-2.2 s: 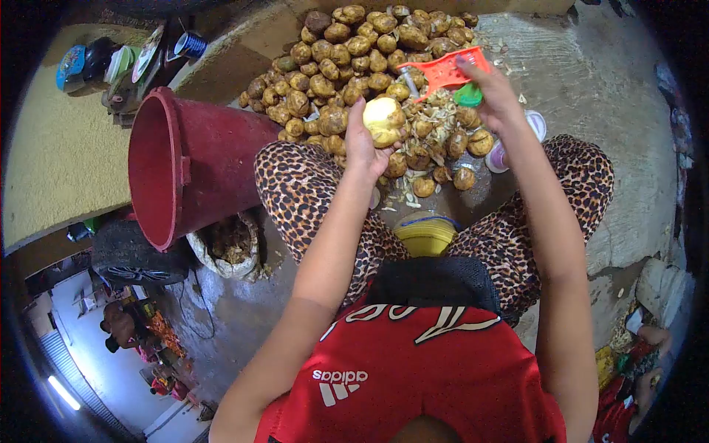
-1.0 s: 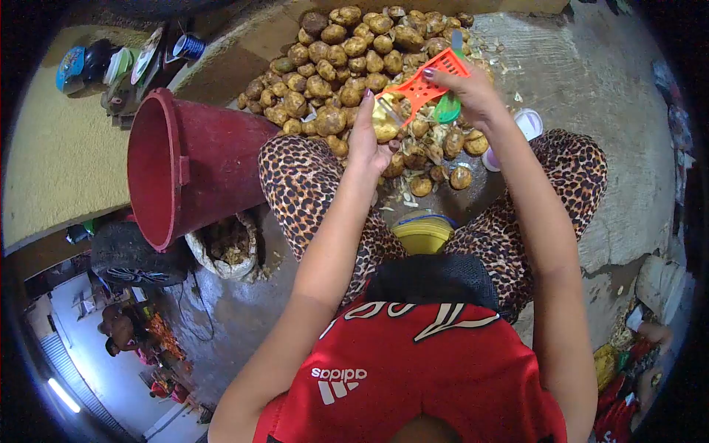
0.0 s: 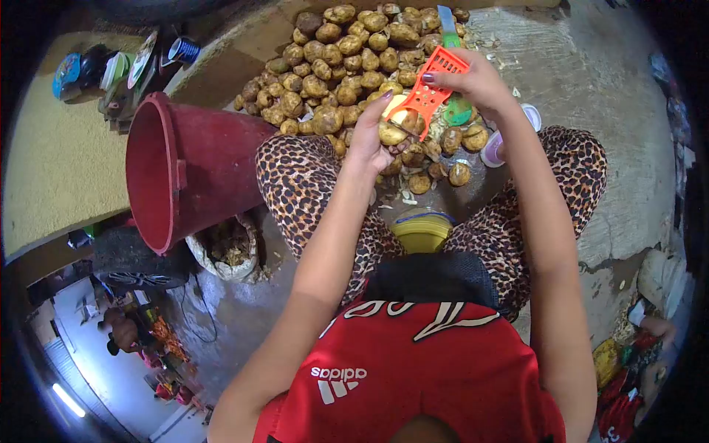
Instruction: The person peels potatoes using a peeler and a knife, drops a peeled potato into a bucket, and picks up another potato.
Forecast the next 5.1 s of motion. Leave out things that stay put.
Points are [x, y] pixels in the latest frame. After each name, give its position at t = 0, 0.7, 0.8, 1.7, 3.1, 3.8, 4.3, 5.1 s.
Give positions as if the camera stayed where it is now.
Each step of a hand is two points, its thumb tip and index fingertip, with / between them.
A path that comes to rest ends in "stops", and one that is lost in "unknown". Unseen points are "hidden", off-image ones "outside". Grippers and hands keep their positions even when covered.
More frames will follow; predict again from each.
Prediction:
orange peeler: [429, 92] [451, 61] [475, 46] [453, 92] [459, 65] [434, 93] [463, 56] [461, 80]
green-handled knife: [451, 47] [485, 37] [497, 68] [470, 51] [493, 38] [459, 54] [485, 78] [485, 46]
left hand: [388, 95]/[406, 98] [383, 98]/[402, 106] [382, 100]/[400, 108] [415, 141]/[409, 104] [418, 147]/[406, 108] [415, 147]/[406, 103] [406, 153]/[404, 105] [413, 140]/[393, 94]
right hand: [430, 78]/[429, 70] [451, 51]/[454, 46] [480, 37]/[480, 33] [451, 82]/[451, 73] [460, 56]/[461, 51] [436, 83]/[437, 73] [470, 46]/[467, 41] [462, 67]/[461, 63]

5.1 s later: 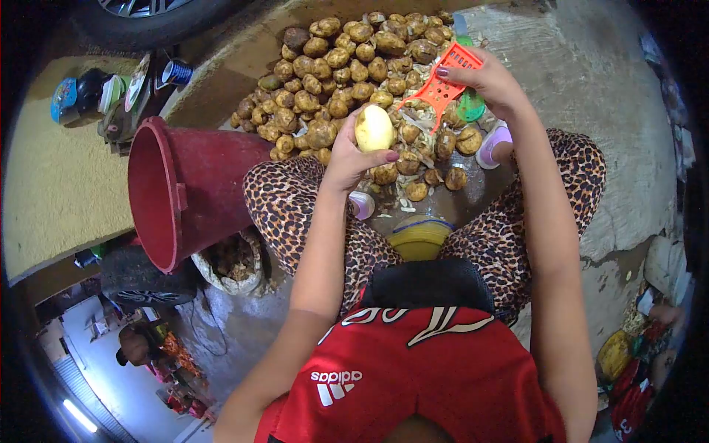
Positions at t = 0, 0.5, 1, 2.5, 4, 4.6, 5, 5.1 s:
orange peeler: [443, 86] [439, 104] [440, 77] [429, 61] [429, 103] [438, 70] [434, 74] [414, 114]
green-handled knife: [465, 47] [450, 57] [471, 41] [465, 24] [438, 54] [465, 29] [457, 31] [423, 57]
pale peeled potato: [374, 130] [384, 136] [379, 130] [378, 136] [359, 127] [392, 146] stops
left hand: [396, 156]/[375, 109] [398, 156]/[379, 118] [397, 146]/[379, 112] [372, 157]/[379, 116] [359, 128]/[358, 107] [410, 171]/[395, 136] [406, 174]/[399, 134] [405, 172]/[400, 131]
right hand: [442, 73]/[442, 68] [436, 95]/[437, 85] [439, 64]/[445, 58] [427, 51]/[430, 46] [427, 91]/[427, 83] [435, 58]/[439, 54] [432, 59]/[433, 54] [414, 91]/[414, 82]

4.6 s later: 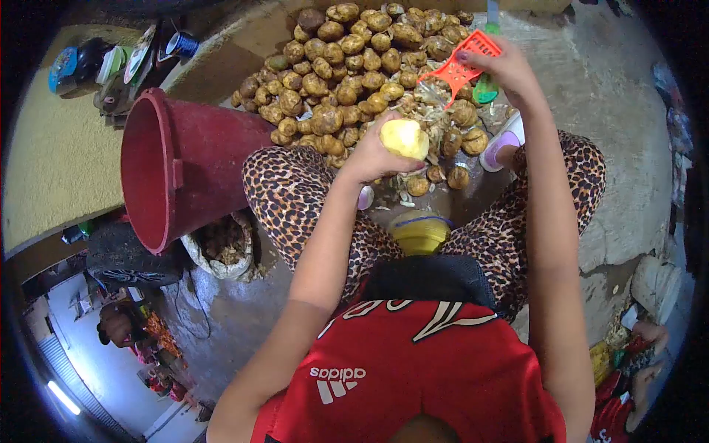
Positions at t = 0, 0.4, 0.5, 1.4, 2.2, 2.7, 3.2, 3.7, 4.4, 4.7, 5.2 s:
orange peeler: [460, 69] [456, 72] [432, 110] [484, 49] [503, 43] [506, 63] [484, 74] [456, 103] [408, 208] [393, 203] [394, 198]
green-handled knife: [492, 32] [484, 33] [447, 54] [529, 30] [542, 15] [527, 27] [500, 33] [461, 56] [402, 167] [383, 172] [386, 169]
pale peeled potato: [404, 140] [405, 141] [403, 138] [378, 140] hidden hidden hidden hidden hidden hidden hidden
brown potato: hidden hidden hidden hidden hidden hidden hidden [356, 72] [357, 154] [364, 144] [362, 146]
left hand: [421, 167]/[407, 129] [416, 170]/[411, 128] [417, 168]/[413, 125] [390, 169]/[389, 128] [163, 134]/[139, 131] [360, 89]/[349, 78] [370, 101]/[355, 82] [360, 82]/[349, 52] [329, 123]/[362, 124] [339, 124]/[367, 126] [339, 128]/[364, 128]
right hand: [458, 56]/[462, 52] [457, 57]/[456, 52] [435, 86]/[435, 77] [486, 40]/[494, 35] [510, 28]/[511, 25] [508, 47]/[511, 51] [487, 62]/[494, 62] [456, 98]/[459, 90] [414, 209]/[415, 200] [409, 205]/[408, 201] [410, 197]/[409, 192]

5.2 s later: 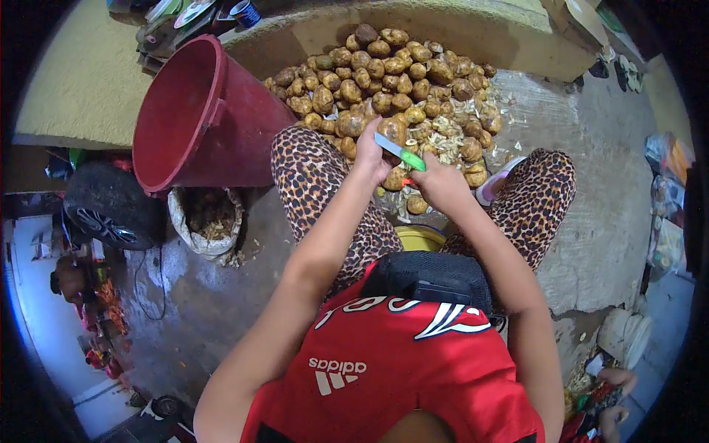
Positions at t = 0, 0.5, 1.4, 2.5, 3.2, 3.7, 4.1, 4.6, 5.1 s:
orange peeler: [408, 182] [406, 176] [433, 154] [419, 156] [418, 150] [423, 144] [420, 143] [422, 140] [414, 139]
green-handled knife: [407, 156] [408, 151] [445, 118] [414, 129] [414, 125] [425, 115] [417, 119] [426, 111] [411, 115]
brown potato: [391, 135] [393, 138] [391, 136] [400, 117] [399, 114] [394, 110] [397, 113] [390, 110] [395, 108]
left hand: [378, 115]/[396, 122] [383, 122]/[397, 126] [384, 114]/[402, 122] [408, 133]/[407, 127] [406, 135]/[408, 122] [405, 125]/[402, 105] [405, 129]/[402, 107] [400, 128]/[391, 102] [403, 125]/[393, 100]
right hand: [422, 182]/[421, 179] [420, 178]/[418, 175] [439, 152]/[440, 145] [433, 158]/[432, 154] [433, 151]/[426, 145] [436, 147]/[434, 140] [431, 147]/[427, 140] [436, 144]/[435, 137] [428, 143]/[426, 138]

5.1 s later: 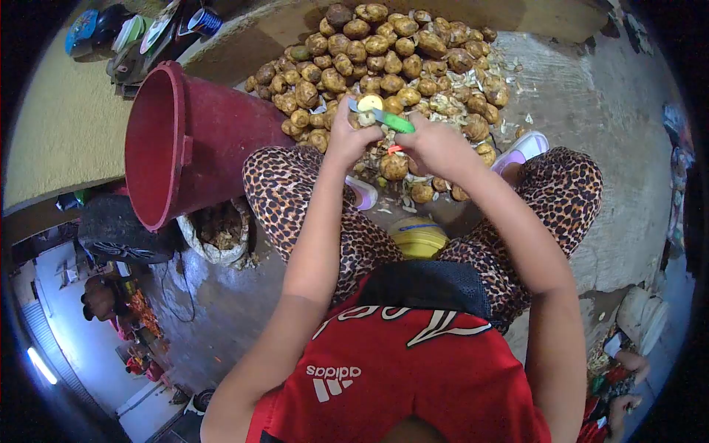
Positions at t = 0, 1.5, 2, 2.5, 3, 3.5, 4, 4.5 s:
orange peeler: [394, 148] [466, 64] [442, 80] [451, 83] [430, 94] [478, 69] [435, 90] [461, 73]
green-handled knife: [387, 119] [497, 72] [468, 43] [480, 44] [458, 43] [517, 39] [464, 46] [497, 42]
brown potato: [369, 111] [401, 134] [399, 130] [403, 134] [403, 128] [398, 126] [406, 133] [403, 138]
left hand: [380, 131]/[366, 100] [417, 160]/[409, 113] [415, 151]/[399, 112] [420, 157]/[410, 114] [414, 154]/[407, 107] [416, 148]/[408, 106] [419, 157]/[414, 117] [416, 162]/[413, 119]
right hand: [411, 152]/[408, 146] [466, 53]/[474, 54] [440, 65]/[444, 67] [453, 67]/[456, 67] [436, 68]/[438, 63] [477, 54]/[487, 48] [434, 74]/[439, 70] [457, 57]/[461, 56]

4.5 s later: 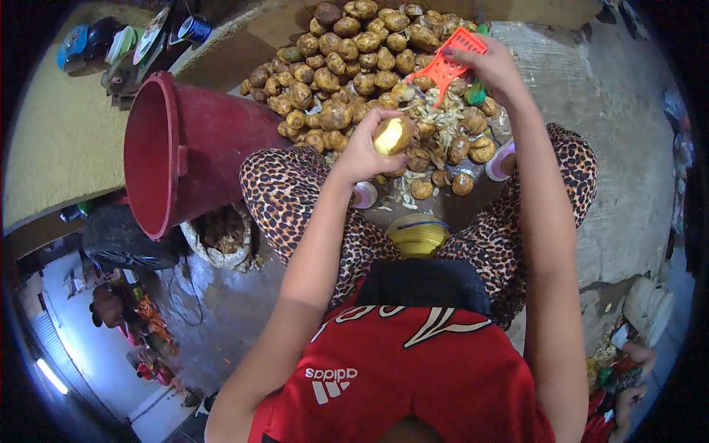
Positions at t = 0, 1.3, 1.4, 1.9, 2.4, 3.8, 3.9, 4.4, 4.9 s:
orange peeler: [446, 66] [461, 58] [462, 54] [400, 97] [423, 70] [416, 82] [446, 55] [435, 62] [431, 70]
green-handled knife: [481, 33] [496, 21] [501, 18] [430, 45] [462, 28] [452, 32] [485, 27] [475, 23] [462, 32]
brown potato: [392, 135] [381, 116] [382, 118] [383, 126] [380, 121] [384, 124] [383, 127] [388, 127] [386, 115]
left hand: [406, 158]/[400, 116] [404, 137]/[390, 102] [401, 133]/[391, 100] [366, 99]/[389, 98] [366, 101]/[380, 99] [374, 100]/[391, 104] [375, 103]/[392, 106] [382, 101]/[398, 105] [372, 99]/[392, 99]
right hand: [441, 51]/[446, 50] [459, 46]/[466, 36] [460, 41]/[468, 32] [399, 80]/[406, 79] [430, 50]/[433, 48] [425, 61]/[430, 54] [440, 48]/[442, 42] [438, 49]/[444, 39] [435, 57]/[435, 52]

